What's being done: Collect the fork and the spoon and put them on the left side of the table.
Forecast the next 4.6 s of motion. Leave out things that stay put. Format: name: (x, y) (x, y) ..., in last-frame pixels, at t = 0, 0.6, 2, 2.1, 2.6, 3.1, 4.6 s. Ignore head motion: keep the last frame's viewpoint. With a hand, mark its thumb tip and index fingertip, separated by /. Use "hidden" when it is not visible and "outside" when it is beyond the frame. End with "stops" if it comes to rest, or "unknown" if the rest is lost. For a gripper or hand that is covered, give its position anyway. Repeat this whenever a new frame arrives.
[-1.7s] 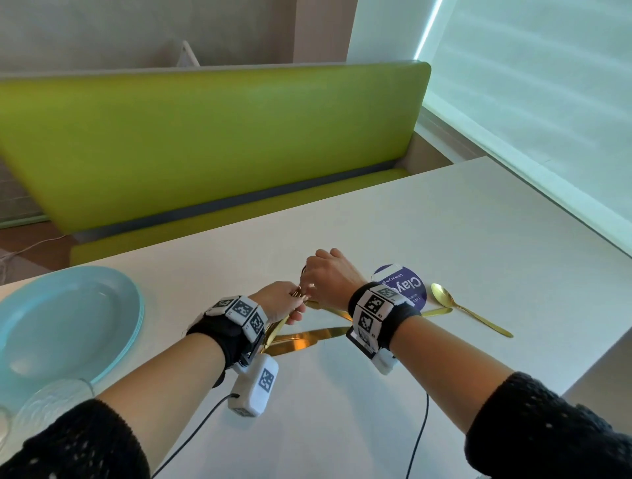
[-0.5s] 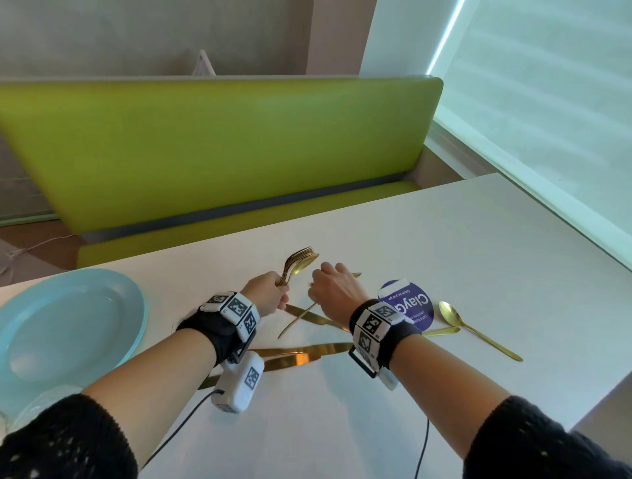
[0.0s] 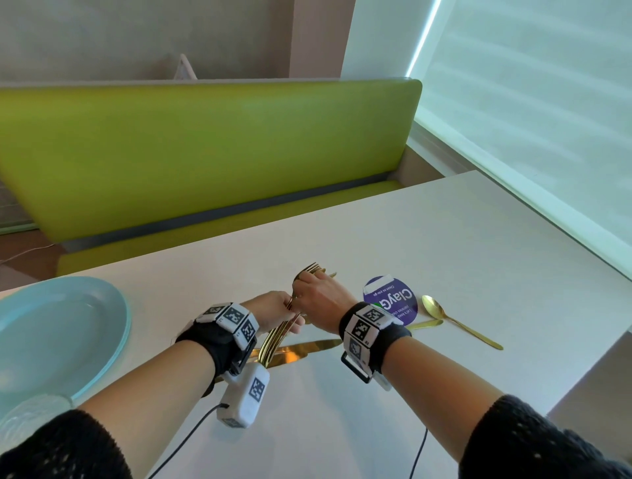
bunch of gold forks and spoons: (286, 316) (303, 310) (332, 300) (331, 300) (327, 306) (317, 308) (251, 413)
gold spoon: (458, 323) (458, 323) (378, 290) (361, 300) (333, 305) hidden hidden
gold spoon: (419, 325) (419, 325) (419, 325) (419, 325) (419, 325) (409, 333) outside
left hand: (293, 313)/(302, 318) (308, 310)/(315, 305) (340, 293)/(344, 297) (339, 294)/(343, 297) (338, 316)/(339, 303) (319, 318)/(330, 309) (262, 409)/(266, 403)
right hand: (311, 329)/(308, 326) (359, 293)/(354, 289) (370, 291)/(373, 296) (353, 299)/(355, 305) (334, 302)/(334, 307) (415, 326)/(411, 324) (258, 416)/(259, 429)

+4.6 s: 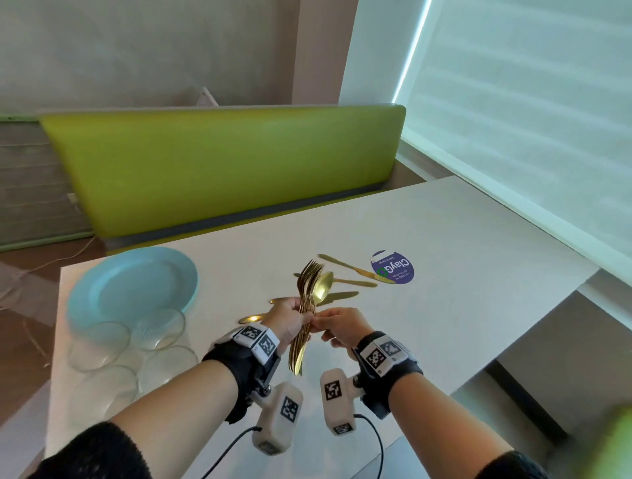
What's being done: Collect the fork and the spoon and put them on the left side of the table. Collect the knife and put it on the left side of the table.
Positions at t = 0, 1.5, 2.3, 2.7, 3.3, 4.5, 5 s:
bunch of gold forks and spoons: (305, 316) (170, 465) (159, 455) hidden hidden (203, 441) (203, 441)
gold knife: (265, 316) (265, 316) (265, 316) (265, 316) (289, 308) (271, 273) (278, 276)
gold knife: (318, 299) (318, 299) (318, 299) (318, 299) (318, 299) (317, 301) (323, 329)
left hand: (312, 314)/(315, 309) outside/(161, 465) (172, 458)/(164, 422) (244, 376)/(248, 372) (273, 310)/(272, 313) (271, 273)/(273, 274) (277, 278)/(281, 278)
right hand: (310, 318)/(312, 323) (272, 470)/(280, 463) (276, 451)/(284, 445) (295, 402)/(301, 397) (359, 301)/(360, 304) (311, 306)/(303, 292) (326, 323)/(322, 326)

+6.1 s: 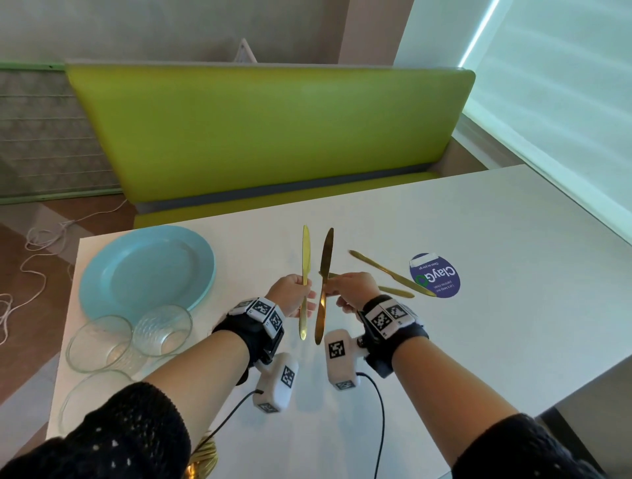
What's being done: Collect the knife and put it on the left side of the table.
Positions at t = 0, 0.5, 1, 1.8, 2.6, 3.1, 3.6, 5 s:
gold knife: (304, 282) (310, 284) (293, 272) (300, 269) (320, 267) (323, 269) (317, 264) (306, 339)
gold knife: (324, 285) (312, 285) (295, 272) (302, 269) (321, 267) (324, 269) (319, 264) (309, 338)
gold knife: (379, 288) (379, 288) (367, 284) (359, 280) (327, 269) (326, 268) (322, 264) (310, 341)
gold knife: (392, 274) (392, 274) (392, 274) (392, 274) (392, 274) (392, 274) (385, 269) (321, 352)
left hand: (309, 286)/(313, 286) (316, 290)/(320, 293) (295, 277)/(301, 279) (303, 270)/(308, 273) (325, 279)/(333, 277) (325, 277)/(337, 281) (315, 273)/(323, 269) (289, 353)/(307, 350)
right hand: (326, 287)/(326, 292) (315, 283)/(315, 284) (379, 287)/(371, 286) (362, 288)/(366, 289) (327, 263)/(330, 274) (322, 264)/(326, 272) (385, 268)/(385, 266) (338, 399)/(323, 384)

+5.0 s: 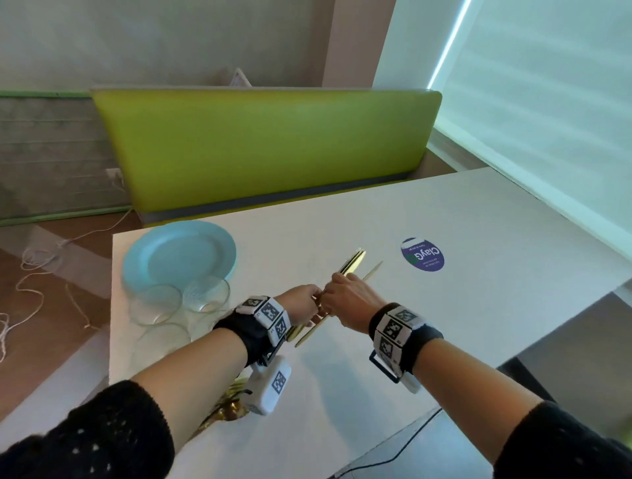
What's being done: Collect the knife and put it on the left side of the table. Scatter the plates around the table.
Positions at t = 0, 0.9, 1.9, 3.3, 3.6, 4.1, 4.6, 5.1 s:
gold knife: (326, 293) (234, 461) (210, 449) hidden hidden hidden hidden hidden
gold knife: (328, 293) (235, 462) (213, 452) hidden hidden hidden hidden hidden
gold knife: (329, 294) (236, 464) (217, 453) hidden hidden hidden hidden hidden
gold knife: (339, 304) (244, 478) outside hidden hidden hidden hidden hidden
light blue plate: (180, 258) (180, 258) (180, 258) (180, 258) (181, 262) (190, 198) (286, 203) (370, 270)
light blue plate: hidden hidden hidden hidden hidden hidden (282, 212) (349, 273)
light blue plate: hidden hidden hidden hidden hidden hidden (281, 217) (347, 278)
light blue plate: hidden hidden hidden hidden hidden hidden (280, 221) (346, 281)
left hand: (313, 305)/(327, 303) (233, 465)/(242, 438) (184, 449)/(224, 408) (137, 255)/(130, 237) (136, 270)/(133, 264) (140, 197)/(138, 194) (227, 183)/(226, 191) (295, 222)/(291, 249)
right hand: (355, 340)/(343, 326) (270, 438)/(272, 427) (293, 429)/(298, 421) (233, 255)/(245, 246) (223, 264)/(235, 249) (241, 207)/(251, 191) (354, 223)/(353, 214) (440, 294)/(432, 304)

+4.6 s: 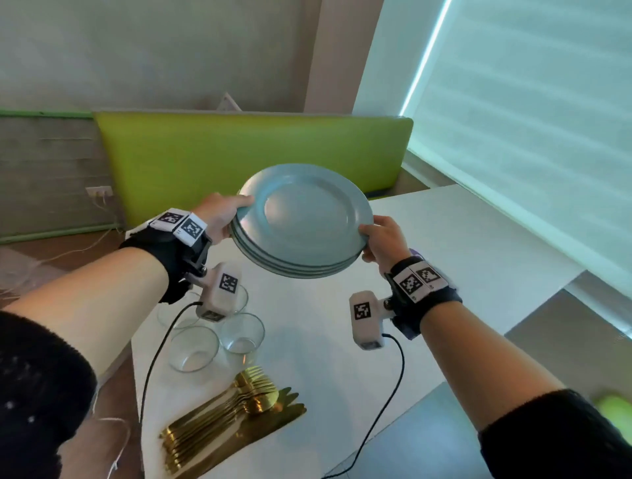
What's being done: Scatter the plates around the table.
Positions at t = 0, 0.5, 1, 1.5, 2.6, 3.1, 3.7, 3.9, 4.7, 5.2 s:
light blue plate: (305, 215) (377, 269) (418, 299) (395, 343) (383, 347) stops
light blue plate: (301, 223) (356, 272) (299, 251) (298, 262) (339, 263) (409, 250) (470, 250) (489, 265) (474, 294) (474, 295)
light blue plate: (300, 227) (353, 275) (296, 254) (294, 264) (335, 264) (400, 255) (392, 234) (380, 227) (379, 234) (384, 235)
light blue plate: (299, 231) (355, 281) (300, 259) (297, 271) (339, 272) (411, 256) (411, 232) (399, 226) (400, 232) (404, 232)
left hand: (253, 199)/(253, 206) (312, 231)/(305, 256) (259, 231)/(251, 241) (254, 244)/(247, 252) (293, 235)/(297, 252) (373, 218)/(368, 232) (384, 210)/(375, 219) (372, 206)/(360, 214) (372, 210)/(361, 220) (377, 210)/(367, 221)
right hand: (362, 231)/(360, 224) (436, 287)/(430, 295) (458, 328)/(449, 325) (422, 374)/(420, 375) (422, 296)/(417, 309) (457, 261)/(462, 266) (521, 261)/(510, 261) (530, 290)/(519, 287) (499, 302)/(500, 315) (493, 296)/(511, 308)

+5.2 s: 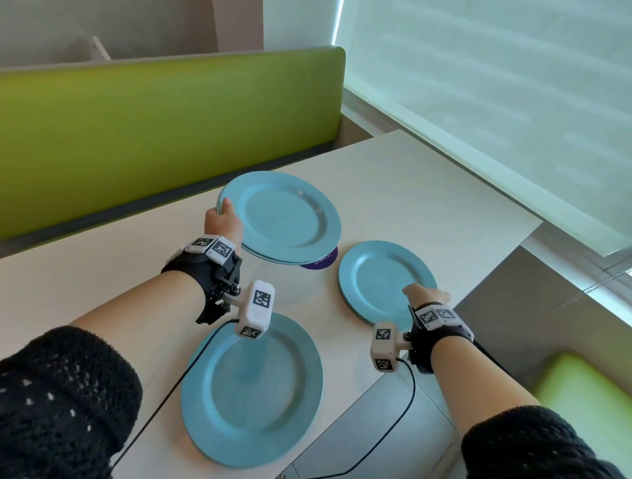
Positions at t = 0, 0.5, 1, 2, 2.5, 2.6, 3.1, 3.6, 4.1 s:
light blue plate: (279, 217) (269, 221) (235, 230) (201, 255) (190, 247) stops
light blue plate: (278, 221) (260, 224) (124, 214) (50, 197) (53, 200) (58, 200) (180, 209) (305, 210) (309, 205)
left hand: (223, 198)/(223, 211) (200, 195)/(205, 210) (40, 206)/(65, 223) outside outside outside (109, 192)/(126, 208) (176, 189)/(178, 188) (184, 189)/(186, 190)
right hand: (405, 290)/(431, 300) (311, 210)/(311, 225) (266, 231)/(267, 237) (196, 274)/(207, 277) (192, 273)/(205, 276) (200, 271)/(209, 274) (232, 227)/(228, 226) (332, 230)/(331, 229) (324, 219)/(327, 225)

